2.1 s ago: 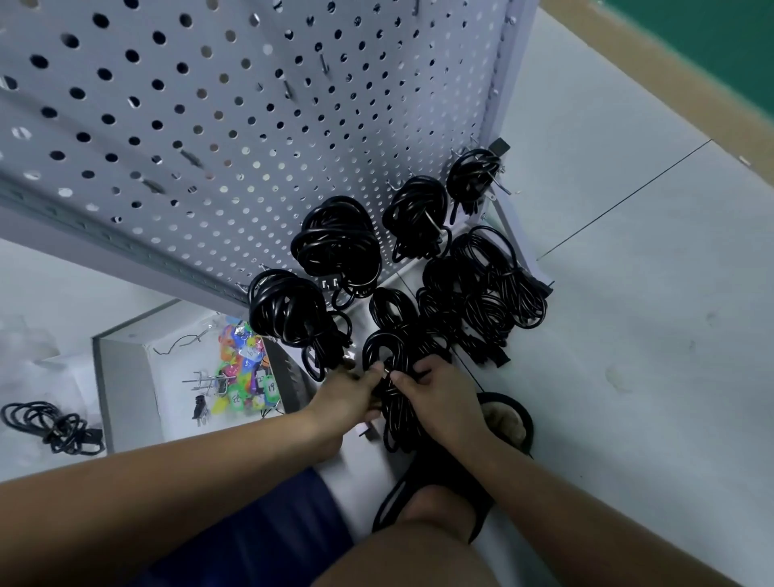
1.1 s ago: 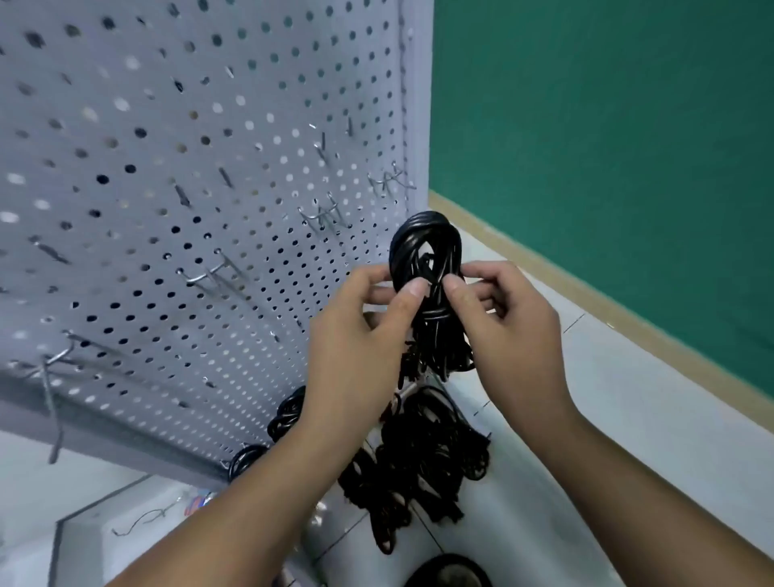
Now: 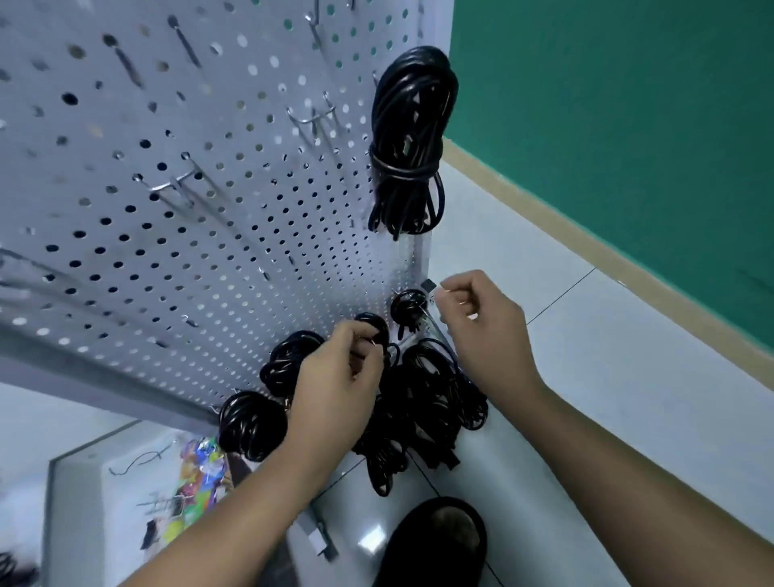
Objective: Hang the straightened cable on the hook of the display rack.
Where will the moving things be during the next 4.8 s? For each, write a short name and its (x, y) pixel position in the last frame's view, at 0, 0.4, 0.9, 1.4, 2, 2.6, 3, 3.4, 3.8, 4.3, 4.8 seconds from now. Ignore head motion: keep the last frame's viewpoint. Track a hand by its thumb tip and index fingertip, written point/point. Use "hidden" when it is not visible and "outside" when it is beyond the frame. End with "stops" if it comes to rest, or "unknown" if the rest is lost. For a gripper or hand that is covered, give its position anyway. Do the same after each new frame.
thick coiled black power cable: (381, 450) (381, 450) (351, 437) (380, 457) (408, 348) (337, 176) (343, 181) stops
small coiled black cable: (398, 420) (398, 420) (398, 420) (398, 420) (398, 420) (398, 420) (398, 420) (398, 420) (401, 424) (403, 446) (317, 412)
left hand: (375, 345)/(377, 336) (369, 435)/(362, 432) (354, 418)/(341, 434) (379, 447)/(365, 454) (406, 345)/(394, 333) (327, 180)/(317, 186) (332, 272)/(309, 264) (384, 413)/(375, 416) (383, 412)/(368, 409) (389, 427)/(386, 428) (287, 380)/(285, 366)
right hand: (442, 291)/(442, 294) (391, 426)/(395, 421) (373, 444)/(378, 427) (393, 447)/(397, 448) (445, 323)/(453, 353) (371, 158)/(370, 196) (414, 236)/(405, 241) (426, 403)/(421, 409) (414, 446)/(414, 427) (411, 433)/(408, 429) (349, 386)/(336, 375)

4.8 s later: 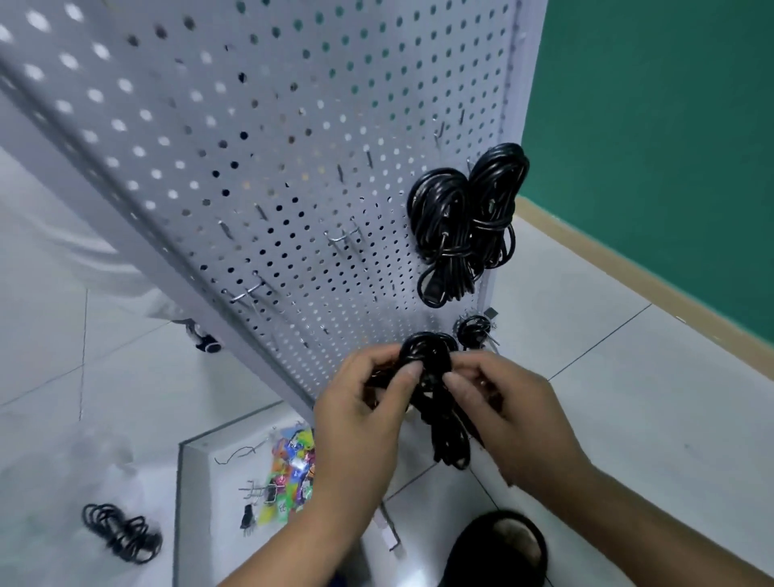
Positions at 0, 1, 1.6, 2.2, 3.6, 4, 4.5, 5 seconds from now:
small coiled black cable: (432, 390) (369, 267) stops
bulky coiled black power cable: (492, 405) (492, 405) (492, 405) (475, 410) (290, 407) (281, 353) (284, 333) (284, 333)
left hand: (414, 365)/(414, 355) (349, 288)/(334, 260) (468, 439)/(471, 433) (468, 420)/(460, 420) (291, 407)/(237, 362) (233, 338)/(225, 319) (247, 362)/(230, 380) (416, 434)/(414, 454)
right hand: (453, 374)/(441, 367) (405, 280)/(398, 260) (519, 424)/(511, 429) (475, 438)/(488, 413) (330, 373)/(371, 382) (301, 329)/(332, 348) (319, 337)/(313, 311) (469, 399)/(467, 415)

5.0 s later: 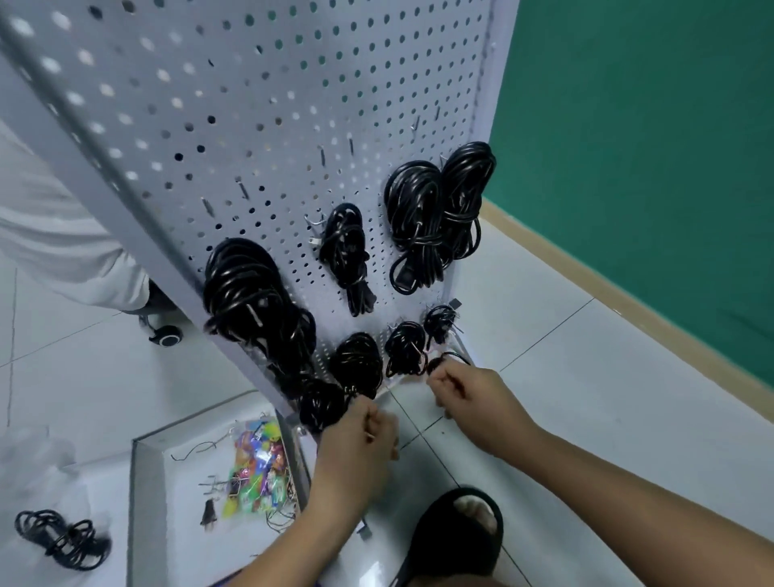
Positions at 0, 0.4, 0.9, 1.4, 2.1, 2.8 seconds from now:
looped black cable bundle: (447, 361) (447, 361) (482, 376) (505, 403) (630, 404) hidden
left hand: (388, 413)/(387, 432) (444, 403)/(436, 413) (454, 374)/(440, 379) (466, 398)/(468, 394) (481, 268)/(469, 186) unknown
right hand: (437, 380)/(436, 395) (491, 398)/(483, 397) (488, 416)/(490, 398) (488, 401)/(490, 405) (548, 281)/(554, 195) unknown

